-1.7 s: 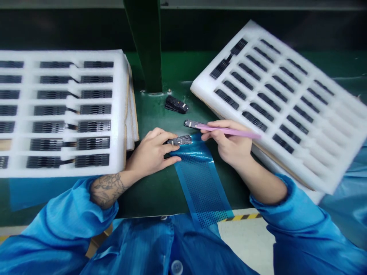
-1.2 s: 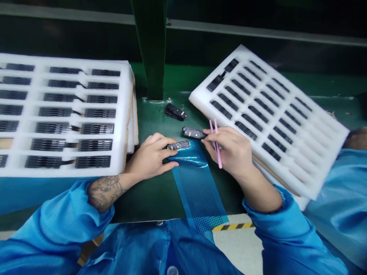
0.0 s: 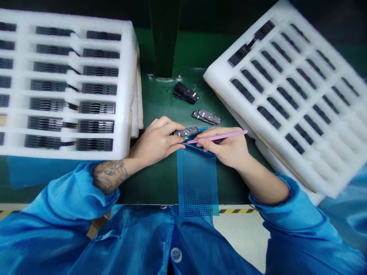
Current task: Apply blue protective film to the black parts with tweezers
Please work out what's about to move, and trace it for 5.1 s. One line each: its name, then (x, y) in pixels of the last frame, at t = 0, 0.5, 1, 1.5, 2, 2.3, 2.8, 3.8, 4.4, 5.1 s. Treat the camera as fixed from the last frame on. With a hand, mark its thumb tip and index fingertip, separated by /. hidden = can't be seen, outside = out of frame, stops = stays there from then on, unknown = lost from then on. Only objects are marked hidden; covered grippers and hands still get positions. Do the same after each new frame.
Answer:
pink tweezers: (217, 137) (217, 137) (217, 137) (236, 124) (231, 124) (231, 124) (235, 122) (245, 132) (222, 134) (221, 134)
black part with silver spots: (186, 132) (187, 132) (187, 132) (187, 132) (187, 132) (187, 132) (187, 132) (212, 112) stops
right hand: (195, 142)/(196, 138) (196, 142)/(196, 139) (196, 142)/(195, 139) (213, 124)/(213, 126) (208, 125)/(210, 127) (209, 124)/(209, 126) (220, 120)/(216, 119) (236, 132)/(216, 115) (203, 138)/(203, 135) (201, 139)/(201, 137)

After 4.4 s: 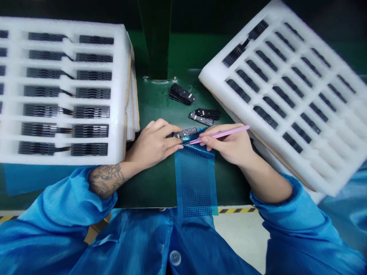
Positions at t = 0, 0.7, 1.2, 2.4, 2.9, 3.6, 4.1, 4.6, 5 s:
pink tweezers: (218, 135) (217, 135) (218, 135) (228, 125) (228, 125) (210, 134) (219, 115) (209, 123) (209, 125)
small stack of black parts: (185, 133) (186, 133) (186, 133) (185, 133) (186, 133) (185, 131) (202, 115) (198, 123) (198, 122)
left hand: (182, 147)/(182, 142) (181, 146)/(181, 141) (182, 146)/(181, 142) (181, 146)/(182, 142) (181, 146)/(182, 142) (181, 148)/(183, 140) (180, 148)/(182, 139) (175, 140)/(178, 132) (187, 132)/(190, 123)
right hand: (199, 140)/(199, 136) (198, 141)/(198, 138) (197, 141)/(198, 139) (207, 124)/(207, 126) (207, 124)/(207, 126) (198, 138)/(191, 134) (216, 117)/(208, 120) (199, 126)/(200, 128) (202, 126)/(200, 130)

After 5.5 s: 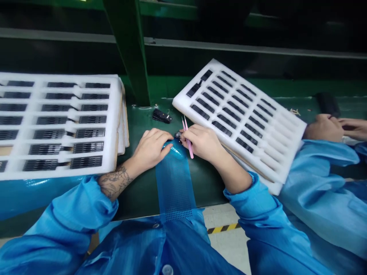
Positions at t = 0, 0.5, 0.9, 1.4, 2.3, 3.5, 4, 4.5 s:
pink tweezers: (188, 137) (194, 142) (193, 148) (190, 144) (185, 154) (184, 146) (185, 145) (191, 150)
small stack of black parts: (180, 137) (184, 140) (178, 145) (173, 143) outside hidden hidden hidden
left hand: (171, 144)/(172, 140) (172, 145)/(172, 140) (178, 149)/(180, 141) (177, 149)/(177, 142) outside unknown
right hand: (183, 138)/(182, 142) (189, 142)/(189, 144) (184, 151)/(188, 155) (186, 148)/(188, 152) (176, 164)/(179, 156) (178, 158)/(177, 149) (177, 157)/(177, 147) (179, 167)/(183, 154)

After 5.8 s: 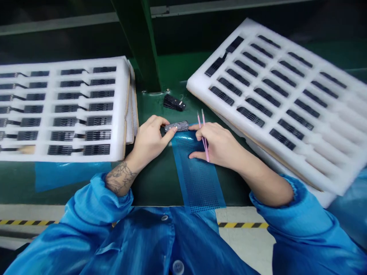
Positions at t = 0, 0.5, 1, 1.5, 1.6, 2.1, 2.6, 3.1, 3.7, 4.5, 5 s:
pink tweezers: (204, 136) (222, 138) (213, 133) (214, 133) (213, 133) (213, 134) (221, 126) (220, 125) (219, 125) (218, 124) (220, 135)
stack of flat black parts: (175, 128) (178, 127) (180, 132) stops
left hand: (175, 129)/(169, 126) (179, 151)/(181, 139) (182, 146)/(183, 138) (181, 143)/(183, 140) (181, 143)/(183, 140) (181, 143)/(183, 140) (182, 148)/(182, 141) (180, 137)/(180, 135) (180, 138)/(181, 136) (180, 138)/(187, 131) (180, 147)/(182, 141)
right hand: (189, 158)/(198, 144) (213, 139)/(191, 132) (193, 145)/(193, 139) (190, 140)/(192, 137) (189, 140)/(192, 137) (189, 141)/(192, 138) (197, 127)/(201, 127) (196, 126)/(199, 127) (194, 126)/(197, 128) (194, 127)/(198, 127) (193, 142)/(197, 140)

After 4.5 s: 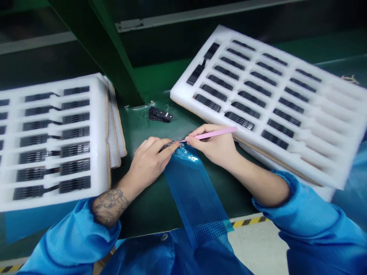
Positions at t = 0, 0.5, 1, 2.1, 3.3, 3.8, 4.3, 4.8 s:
pink tweezers: (209, 134) (213, 148) (207, 145) (204, 147) (217, 136) (213, 135) stops
black part with silver spots: hidden hidden hidden hidden (169, 141) (161, 140) stops
left hand: (173, 153)/(179, 143) (174, 162)/(175, 155) (175, 164)/(175, 155) (176, 162)/(175, 157) (164, 150)/(167, 146) (172, 157)/(173, 150) stops
right hand: (185, 140)/(189, 139) (186, 159)/(190, 155) (183, 157)/(187, 154) (181, 159)/(184, 155) (190, 141)/(194, 141) (188, 139)/(191, 141) stops

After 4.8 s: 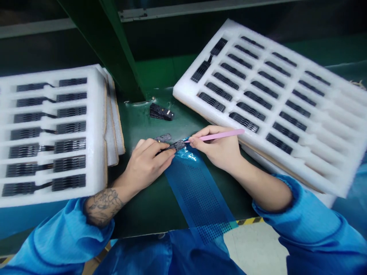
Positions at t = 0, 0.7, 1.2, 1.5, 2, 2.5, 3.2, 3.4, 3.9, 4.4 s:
pink tweezers: (215, 137) (217, 137) (228, 143) (200, 145) (200, 144) (219, 156) (205, 149) stops
left hand: (171, 156)/(175, 152) (171, 156)/(174, 152) (170, 156)/(174, 152) (171, 157)/(175, 152) (161, 148)/(163, 144) (174, 167)/(171, 155) (173, 162)/(172, 157) stops
right hand: (189, 139)/(192, 140) (190, 138)/(194, 138) (210, 143)/(200, 125) (182, 154)/(191, 151) (184, 152)/(193, 150) (208, 157)/(188, 153) (182, 158)/(182, 155) stops

